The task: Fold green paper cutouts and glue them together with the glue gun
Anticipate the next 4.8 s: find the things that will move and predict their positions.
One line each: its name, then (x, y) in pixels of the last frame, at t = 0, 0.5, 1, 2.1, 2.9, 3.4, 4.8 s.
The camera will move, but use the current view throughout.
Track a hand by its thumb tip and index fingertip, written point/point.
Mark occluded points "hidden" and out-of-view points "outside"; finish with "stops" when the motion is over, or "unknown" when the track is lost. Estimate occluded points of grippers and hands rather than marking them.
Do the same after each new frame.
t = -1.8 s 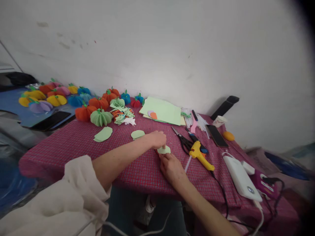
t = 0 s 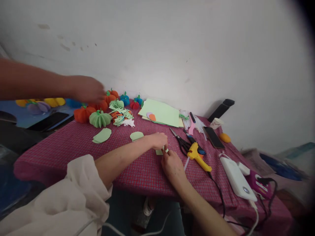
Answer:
left hand: (162, 146)/(166, 150) (162, 146)/(164, 150) (162, 147)/(164, 151) (162, 148)/(164, 151) (163, 149)/(163, 151) (163, 149)/(163, 151) (155, 154)/(158, 154)
right hand: (165, 157)/(162, 152) (160, 158)/(157, 156) (163, 155)/(160, 153) (160, 160)/(156, 157) (160, 161)/(156, 158) (162, 157)/(158, 154) (174, 159)/(170, 153)

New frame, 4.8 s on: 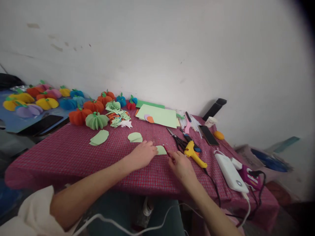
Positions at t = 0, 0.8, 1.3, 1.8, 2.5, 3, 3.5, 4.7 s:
red pencil: (167, 151) (165, 147) (160, 150) (166, 153) (158, 145) (165, 145) (169, 146) (179, 148)
left hand: (153, 154)/(157, 154) (155, 157)/(158, 156) (155, 158)/(158, 156) (156, 157)/(158, 156) (154, 158)/(156, 156) (153, 157)/(158, 155) (152, 156)/(158, 154) (160, 146)/(159, 150)
right hand: (172, 157)/(167, 152) (171, 152)/(168, 150) (167, 158)/(164, 154) (171, 157)/(168, 154) (163, 154)/(161, 152) (166, 154)/(164, 151) (165, 155)/(163, 152) (163, 154)/(159, 153)

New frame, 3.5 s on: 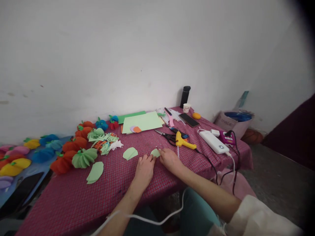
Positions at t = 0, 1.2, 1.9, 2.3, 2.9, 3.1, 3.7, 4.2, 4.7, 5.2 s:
red pencil: (158, 150) (161, 151) (164, 145) (165, 141) (163, 141) stops
left hand: (152, 163)/(156, 157) (155, 150)/(156, 154) (151, 148)/(156, 148) (154, 159)/(153, 153) (154, 160)/(153, 152) (154, 161)/(154, 154) (137, 157)/(134, 151) (131, 157)/(131, 148) (160, 171)/(161, 163) (169, 172)/(162, 163)
right hand: (162, 155)/(160, 154) (160, 156)/(157, 156) (165, 163)/(162, 164) (167, 142)/(167, 144) (161, 151)/(153, 148) (163, 152)/(156, 151) (164, 158)/(158, 151) (165, 159)/(156, 151) (186, 146)/(181, 139) (186, 145)/(181, 138)

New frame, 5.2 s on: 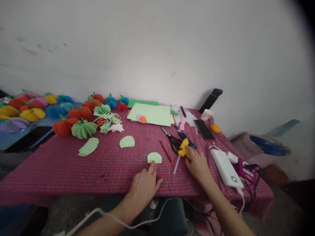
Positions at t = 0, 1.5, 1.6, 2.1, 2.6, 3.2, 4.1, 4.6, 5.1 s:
yellow glue gun: (185, 149) (177, 146) (176, 147) (176, 146) (170, 147) (167, 148) (165, 150) stops
left hand: (159, 179)/(155, 165) (180, 171)/(178, 167) (180, 170)/(179, 170) (178, 170)/(177, 165) (167, 177)/(160, 162) stops
right hand: (189, 157)/(186, 147) (176, 149)/(172, 147) (174, 151)/(171, 148) (173, 153)/(168, 149) (168, 153)/(165, 155) (166, 156)/(167, 159) (163, 157)/(164, 158) (162, 156)/(168, 160) (162, 155)/(168, 160)

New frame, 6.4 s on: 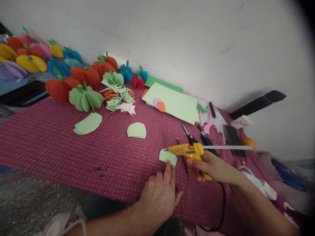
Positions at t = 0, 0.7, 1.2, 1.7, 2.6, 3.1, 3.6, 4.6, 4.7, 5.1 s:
yellow glue gun: (190, 152) (197, 155) (201, 161) (204, 168) (203, 163) (198, 156) (194, 153) (203, 165) stops
right hand: (186, 161)/(191, 171) (193, 164)/(201, 176) (198, 170)/(203, 181) (200, 179)/(196, 179) (199, 173)/(206, 183) (194, 165)/(201, 177) (191, 161)/(198, 175) (199, 175)/(202, 183) (200, 176)/(199, 181) (200, 177)/(198, 181)

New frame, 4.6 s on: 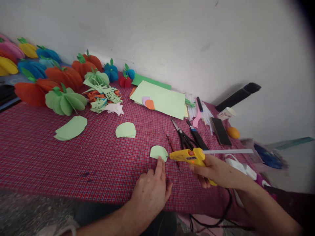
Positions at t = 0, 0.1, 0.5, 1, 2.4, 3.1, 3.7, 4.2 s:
yellow glue gun: (190, 157) (191, 158) (191, 159) (186, 150) (173, 151) (212, 140) (200, 146) (202, 148)
left hand: (167, 181)/(163, 163) (167, 181)/(163, 162) (167, 181)/(163, 163) (167, 182)/(163, 164) (167, 182)/(163, 165) (165, 180)/(163, 163) (136, 146)/(135, 138) (120, 137)/(119, 134)
right hand: (188, 167)/(191, 174) (188, 168)/(188, 172) (188, 169)/(188, 173) (183, 159)/(192, 170) (172, 162)/(172, 165) (209, 149)/(208, 143) (204, 155)/(203, 143) (218, 163)/(214, 147)

